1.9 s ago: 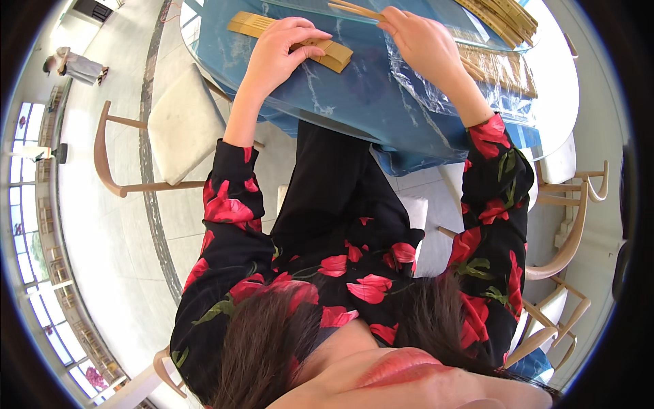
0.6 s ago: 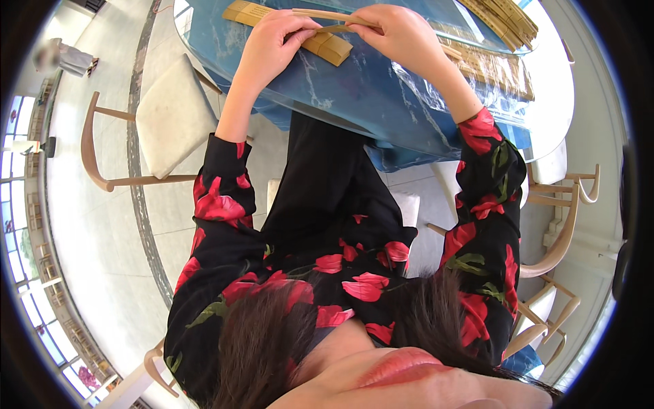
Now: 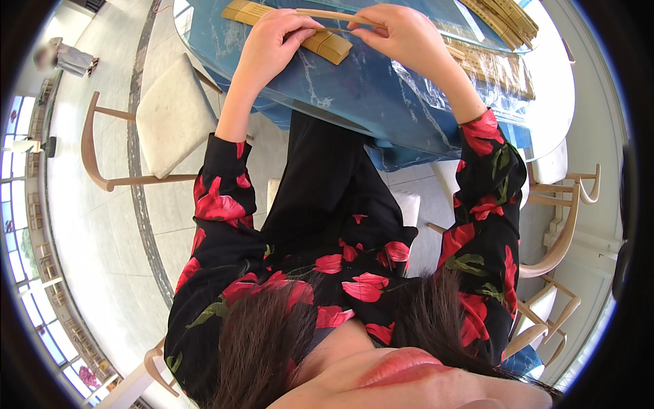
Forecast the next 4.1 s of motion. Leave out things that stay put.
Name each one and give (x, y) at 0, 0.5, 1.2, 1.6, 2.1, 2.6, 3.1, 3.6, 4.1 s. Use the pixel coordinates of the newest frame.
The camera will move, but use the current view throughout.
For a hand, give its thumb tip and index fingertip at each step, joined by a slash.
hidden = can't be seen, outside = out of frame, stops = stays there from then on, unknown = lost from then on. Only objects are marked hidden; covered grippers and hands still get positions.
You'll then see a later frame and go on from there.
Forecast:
pair of wooden chopsticks: (376, 26) (377, 28) (376, 28) (375, 20) outside (410, 8) (411, 7) (405, 12) (410, 7)
printed brown paper chopstick sleeve: (289, 26) (289, 25) (289, 25) (292, 23) outside (330, 5) (331, 2) (322, 12) (318, 19)
left hand: (310, 30)/(318, 25) (309, 30)/(317, 25) (310, 30)/(317, 25) (317, 28)/(323, 11) outside (367, 5)/(370, 2) (373, 21)/outside (379, 32)/(384, 13) (372, 24)/(370, 11)
right hand: (357, 31)/(355, 22) (357, 32)/(356, 25) (359, 33)/(356, 25) (359, 19)/(357, 13) outside/(405, 0) (394, 19)/(395, 18) (392, 13)/(398, 16) (393, 21)/(404, 25) (393, 9)/(404, 12)

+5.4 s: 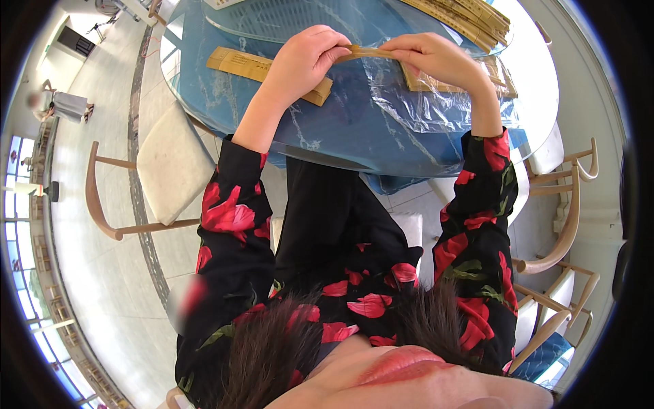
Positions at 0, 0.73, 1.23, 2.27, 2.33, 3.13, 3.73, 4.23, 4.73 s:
pair of wooden chopsticks: (401, 55) (369, 40) (375, 5) (348, 19) (343, 23) (335, 54) (328, 49) hidden hidden
printed brown paper chopstick sleeve: (305, 52) (298, 24) (257, 39) outside outside (290, 0) (284, 9) (323, 11) outside
left hand: (347, 54)/(345, 44) (347, 43)/(366, 23) (290, 28)/(293, 23) (222, 35)/(226, 24) (215, 28)/(239, 17) outside (273, 5)/(285, 2) (326, 7)/(345, 4) (382, 31)/(377, 26)
right hand: (394, 54)/(383, 53) (367, 42)/(369, 43) outside (377, 24)/(378, 47) (369, 30)/(371, 52) (341, 59)/(336, 77) (340, 67)/(342, 71) (345, 50)/(340, 39) (479, 34)/(465, 8)

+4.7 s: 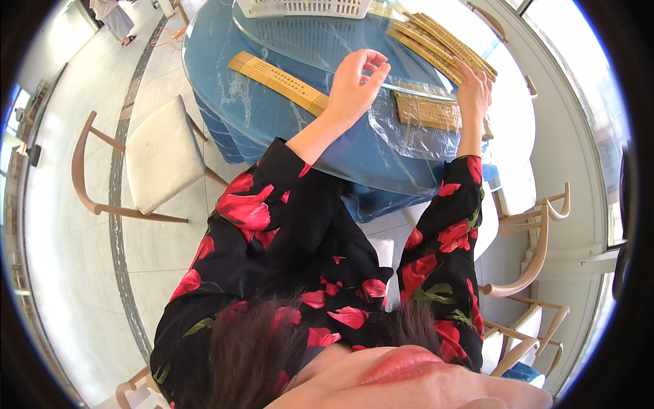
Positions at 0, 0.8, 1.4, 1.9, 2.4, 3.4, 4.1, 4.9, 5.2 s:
pair of wooden chopsticks: hidden hidden hidden hidden (313, 64) (358, 90) (369, 99) (393, 89) (393, 88)
left hand: (388, 68)/(384, 64) outside outside outside (231, 81)/(241, 69) (310, 80)/(321, 73) (307, 92)/(312, 89) (311, 101)/(315, 93) (307, 90)/(310, 86)
right hand: (468, 82)/(460, 59) (414, 71)/(409, 57) (408, 74)/(402, 65) (404, 77)/(399, 69) (355, 87)/(356, 55) (365, 92)/(363, 90) (352, 104)/(349, 91) (370, 83)/(368, 75) (369, 82)/(368, 77)

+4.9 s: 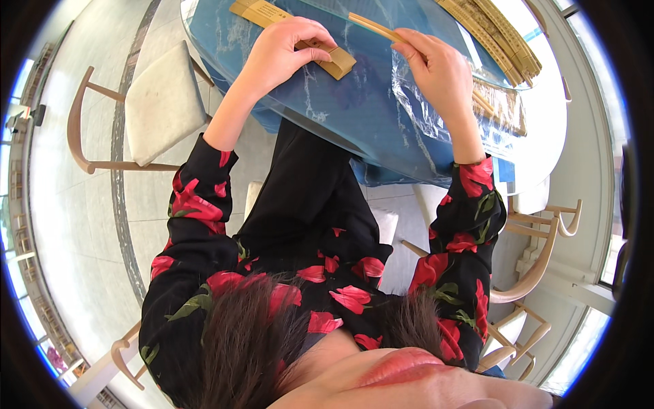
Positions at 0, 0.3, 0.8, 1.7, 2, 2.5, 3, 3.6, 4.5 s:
pair of wooden chopsticks: (427, 54) (426, 53) (429, 45) (424, 48) (418, 52) (462, 37) (432, 51) (431, 56) (437, 53)
printed brown paper chopstick sleeve: (293, 32) (293, 31) (342, 28) (346, 36) (340, 36) (378, 10) (354, 30) (342, 39) (337, 37)
left hand: (325, 54)/(330, 45) (321, 40)/(325, 35) (376, 23)/(378, 23) (382, 59)/(391, 39) (380, 58)/(386, 42) (316, 11)/outside (404, 56)/(412, 42) (399, 62)/(403, 43) (387, 55)/(395, 35)
right hand: (399, 43)/(398, 33) (398, 41)/(398, 35) (400, 36)/(398, 41) (398, 50)/(402, 53) (392, 57)/(395, 58) (443, 43)/(447, 50) (412, 51)/(413, 55) (405, 49)/(409, 54) (411, 47)/(413, 51)

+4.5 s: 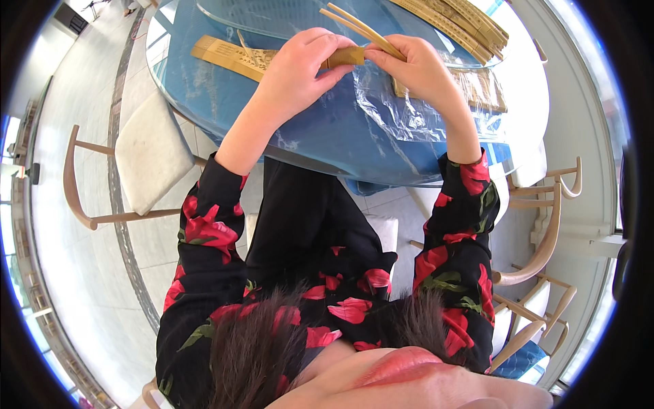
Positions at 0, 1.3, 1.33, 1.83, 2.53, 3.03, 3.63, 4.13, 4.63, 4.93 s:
pair of wooden chopsticks: (396, 53) (386, 59) (386, 59) (399, 51) (412, 62) (411, 67) (382, 73) (384, 12) (384, 32) (357, 55)
printed brown paper chopstick sleeve: (296, 60) (292, 66) (292, 66) (287, 59) (281, 60) (281, 60) (281, 44) (255, 39) (254, 49) (276, 48)
left hand: (347, 68)/(350, 45) (345, 74)/(356, 56) (344, 75)/(356, 57) (339, 63)/(346, 49) (333, 57)/(338, 40) (337, 58)/(338, 51) (342, 62)/(355, 54) (288, 36)/(306, 18) (329, 39)/(331, 19) (343, 53)/(350, 35)
right hand: (369, 54)/(373, 56) (356, 64)/(368, 67) (356, 64)/(368, 67) (368, 51)/(374, 47) (395, 58)/(391, 55) (380, 64)/(378, 64) (360, 66)/(353, 38) (467, 17)/(452, 17) (438, 19)/(415, 28) (360, 43)/(352, 43)

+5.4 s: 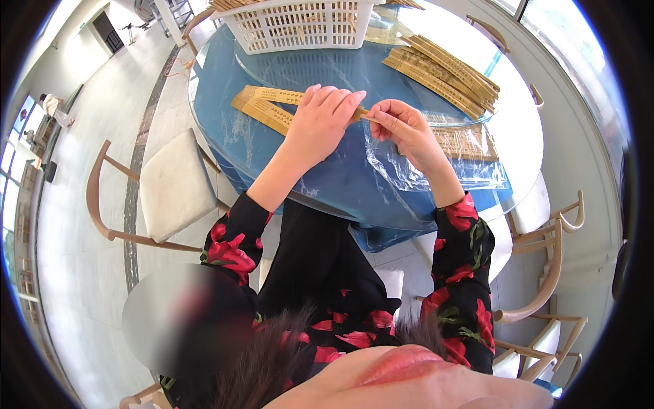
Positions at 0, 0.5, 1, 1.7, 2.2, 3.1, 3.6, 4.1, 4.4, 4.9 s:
printed brown paper chopstick sleeve: (305, 99) (330, 98) (353, 76) (448, 79) hidden hidden hidden hidden hidden hidden
left hand: (352, 112)/(360, 92) (354, 109)/(361, 99) (356, 98)/(370, 81) (316, 117)/(317, 110) (304, 134)/(307, 125) (313, 134)/(314, 129) stops
right hand: (379, 112)/(369, 117) (377, 109)/(368, 97) (419, 90)/(413, 89) (478, 92)/(479, 87) (424, 92)/(419, 90) outside outside (230, 4)/outside outside outside

